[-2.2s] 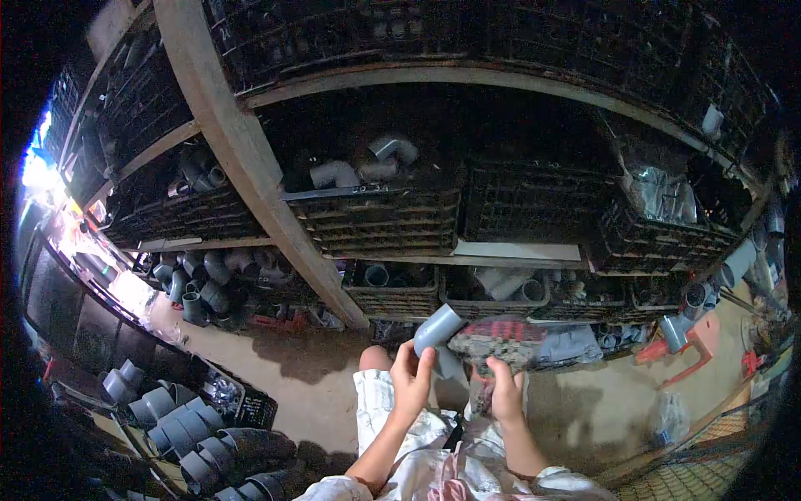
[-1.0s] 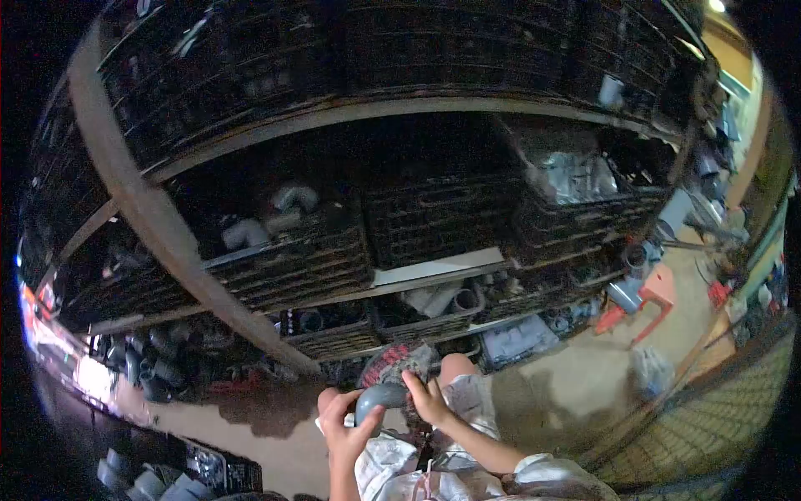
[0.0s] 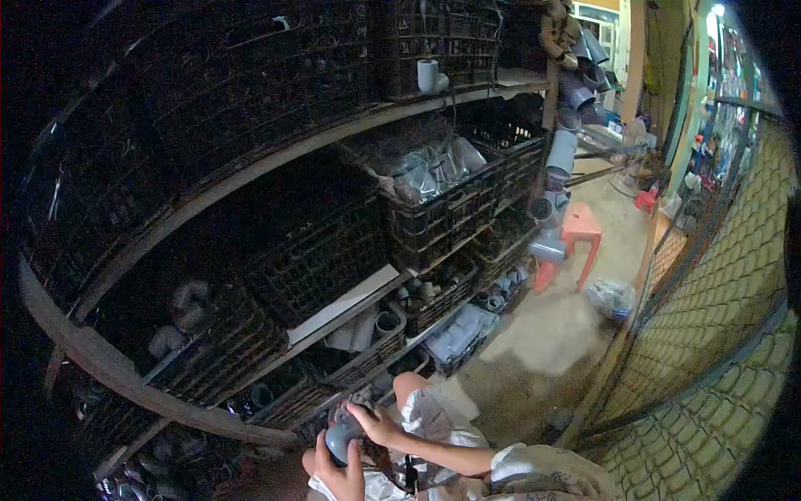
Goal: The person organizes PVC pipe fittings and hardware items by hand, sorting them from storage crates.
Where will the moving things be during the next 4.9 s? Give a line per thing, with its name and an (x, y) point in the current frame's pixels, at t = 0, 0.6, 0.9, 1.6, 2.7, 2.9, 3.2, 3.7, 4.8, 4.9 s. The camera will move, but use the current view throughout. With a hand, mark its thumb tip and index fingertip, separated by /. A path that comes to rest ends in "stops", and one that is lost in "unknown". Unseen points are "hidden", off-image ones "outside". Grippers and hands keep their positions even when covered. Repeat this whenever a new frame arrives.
gray PVC elbow fitting: (342, 436) (352, 451) (365, 473) (337, 464) (329, 454) (328, 453) (317, 441) (327, 453) (256, 355) (272, 357)
red and gray patterned cloth: (360, 408) (408, 462) (418, 458) (331, 427) (317, 449) (350, 454) (356, 449) (359, 446) (292, 350) (295, 313)
left hand: (352, 444)/(328, 434) (357, 467)/(335, 446) (351, 491)/(351, 469) (322, 450)/(345, 453) (306, 450)/(318, 435) (310, 450)/(324, 435) (317, 456)/(319, 434) (335, 456)/(307, 434) (264, 370)/(239, 358) (275, 374)/(248, 359)
right hand: (350, 409)/(349, 415) (343, 423)/(331, 427) (341, 451)/(338, 462) (338, 450)/(323, 428) (342, 464)/(318, 444) (366, 462)/(344, 448) (355, 462)/(348, 439) (352, 449)/(350, 449) (303, 350)/(279, 341) (308, 326)/(278, 324)

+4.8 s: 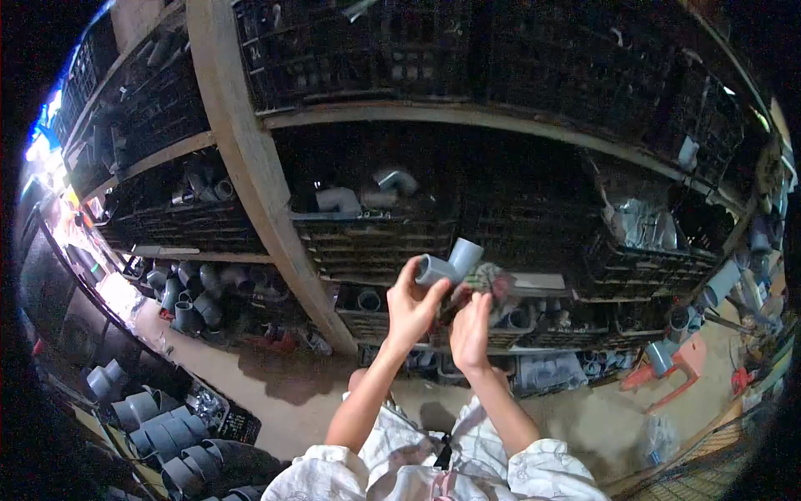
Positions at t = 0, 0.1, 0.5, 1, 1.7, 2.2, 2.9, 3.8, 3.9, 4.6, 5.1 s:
gray PVC elbow fitting: (449, 269) (469, 280) (470, 264) (464, 269) (435, 277) (439, 281) (432, 295) (453, 308) (458, 318) (481, 300) (480, 314)
red and gray patterned cloth: (483, 287) (513, 260) (518, 264) (515, 260) (487, 300) (474, 285) (470, 320) (470, 349) (492, 370) (497, 310) (490, 301)
left hand: (448, 286)/(428, 261) (461, 296)/(442, 268) (468, 280)/(453, 251) (470, 287)/(455, 247) (431, 279)/(423, 249) (444, 297)/(442, 255) (437, 305)/(440, 265) (459, 316)/(462, 282) (456, 326)/(463, 288) (481, 329)/(467, 302) (477, 346)/(466, 315)
right hand: (498, 293)/(473, 272) (519, 278)/(487, 259) (502, 285)/(489, 276) (500, 259)/(487, 231) (477, 264)/(462, 264) (460, 263)/(453, 266) (454, 326)/(449, 286) (454, 336)/(457, 316) (474, 332)/(463, 323) (523, 291)/(494, 289) (506, 300)/(486, 288)

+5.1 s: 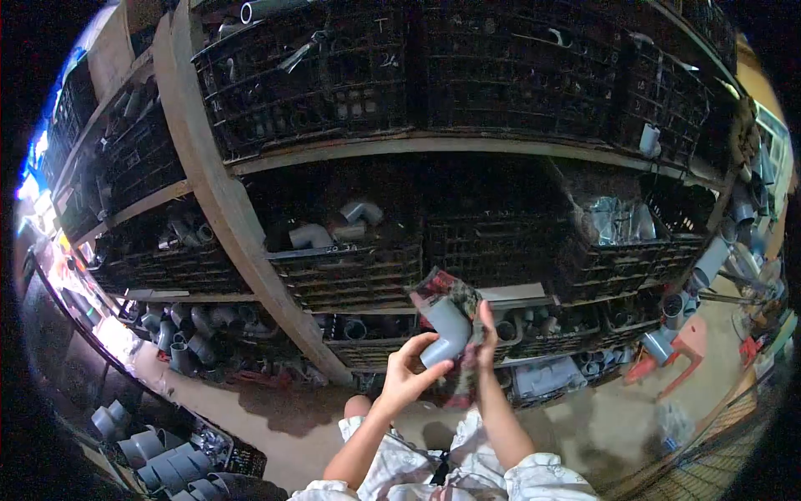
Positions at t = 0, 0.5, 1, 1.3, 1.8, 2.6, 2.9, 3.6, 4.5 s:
gray PVC elbow fitting: (448, 333) (402, 292) hidden hidden hidden hidden hidden hidden hidden
red and gray patterned cloth: (461, 319) (487, 350) hidden hidden hidden hidden hidden hidden hidden
left hand: (449, 363)/(436, 335) (398, 317)/(387, 297) (337, 229)/(328, 218) (358, 210)/(355, 204) (405, 229)/(403, 223) (381, 234)/(381, 221) (394, 219)/(391, 210) (395, 218)/(394, 217) (383, 215)/(380, 213)
right hand: (476, 317)/(456, 306) (522, 313)/(479, 305) unknown

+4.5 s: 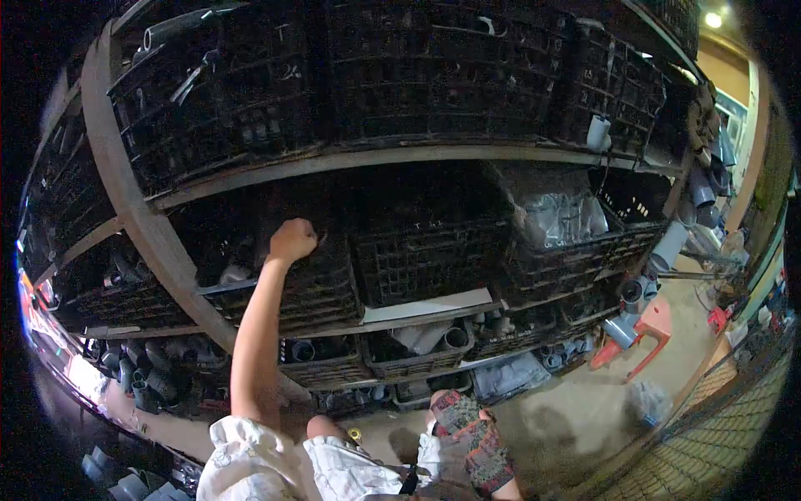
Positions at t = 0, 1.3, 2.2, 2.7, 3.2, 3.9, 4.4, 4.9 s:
red and gray patterned cloth: hidden (376, 355) (342, 401) (341, 406) (367, 417) (377, 385) (416, 384) (369, 393)
gray PVC elbow fitting: hidden (326, 358) (315, 394) (315, 375) (349, 408) (379, 393) (364, 401) (363, 415)
left hand: (308, 236)/(306, 234) (334, 373)/(297, 357) (331, 391)/(297, 371) (324, 372)/(298, 354) (365, 404)/(337, 386) (385, 422)/(353, 383) (355, 420)/(353, 395) (359, 417)/(355, 405)

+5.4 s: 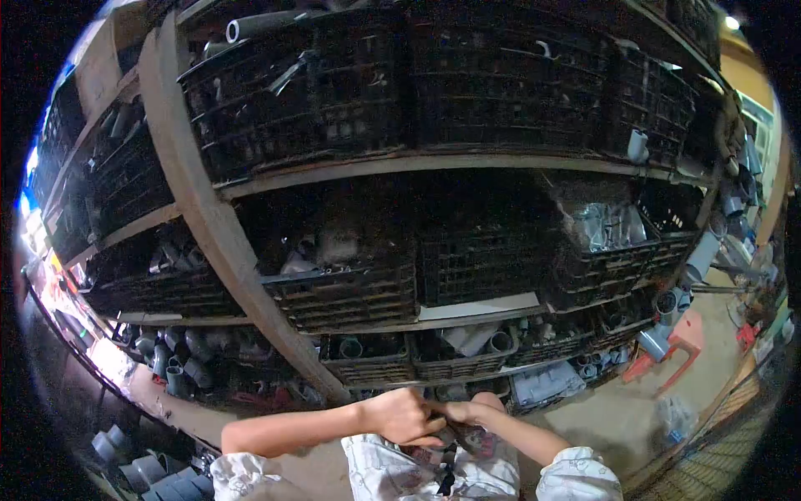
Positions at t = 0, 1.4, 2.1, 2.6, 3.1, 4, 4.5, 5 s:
red and gray patterned cloth: (471, 438) (417, 357) (438, 361) (445, 371) (446, 382) (418, 344) (440, 323) (414, 350)
gray PVC elbow fitting: hidden (423, 296) (398, 323) (398, 320) (400, 345) (397, 319) (386, 296) (395, 305)
left hand: (437, 440)/(428, 420) (419, 307)/(405, 282) (384, 297)/(392, 307) (408, 309)/(399, 303) (417, 351)/(399, 337) (366, 278)/(365, 285) (401, 312)/(376, 274) (398, 317)/(380, 283)
right hand: (424, 402)/(413, 404) (461, 306)/(448, 276) (413, 306)/(408, 287) (404, 296)/(406, 310) (402, 306)/(383, 324) (412, 313)/(419, 297) (470, 265)/(456, 268) (432, 305)/(426, 307)

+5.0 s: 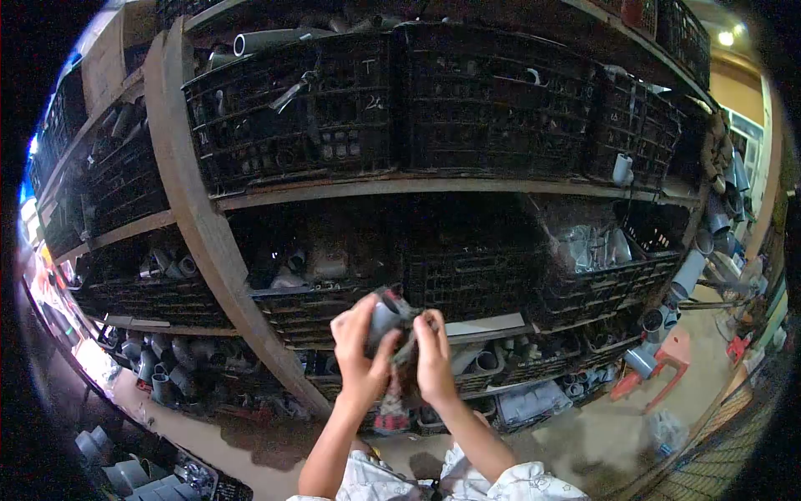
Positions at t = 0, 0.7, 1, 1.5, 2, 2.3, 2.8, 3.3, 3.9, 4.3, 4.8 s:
red and gray patterned cloth: (400, 366) (417, 372) (407, 394) (430, 360) (411, 401) (464, 390) (494, 433) (499, 428) (510, 433) (495, 431) (497, 436)
gray PVC elbow fitting: (383, 322) (392, 334) (369, 324) (390, 341) (392, 386) (332, 357) (332, 263) hidden hidden hidden hidden
left hand: (385, 333)/(370, 300) (392, 342)/(376, 314) (376, 333)/(357, 306) (394, 345)/(378, 319) (388, 356)/(380, 344) (301, 334)/(304, 337) (337, 268)/(332, 252) (371, 274)/(371, 261) (370, 291)/(365, 284) (371, 292)/(365, 284) (373, 279)/(367, 268)
right hand: (419, 322)/(413, 324) (430, 331)/(418, 322) (421, 351)/(413, 343) (443, 336)/(439, 324) (423, 385)/(426, 367) (487, 385)/(504, 361) (528, 414)/(526, 410) (535, 411)/(535, 407) (542, 415)/(544, 416) (526, 412)/(528, 412) (531, 419)/(532, 418)

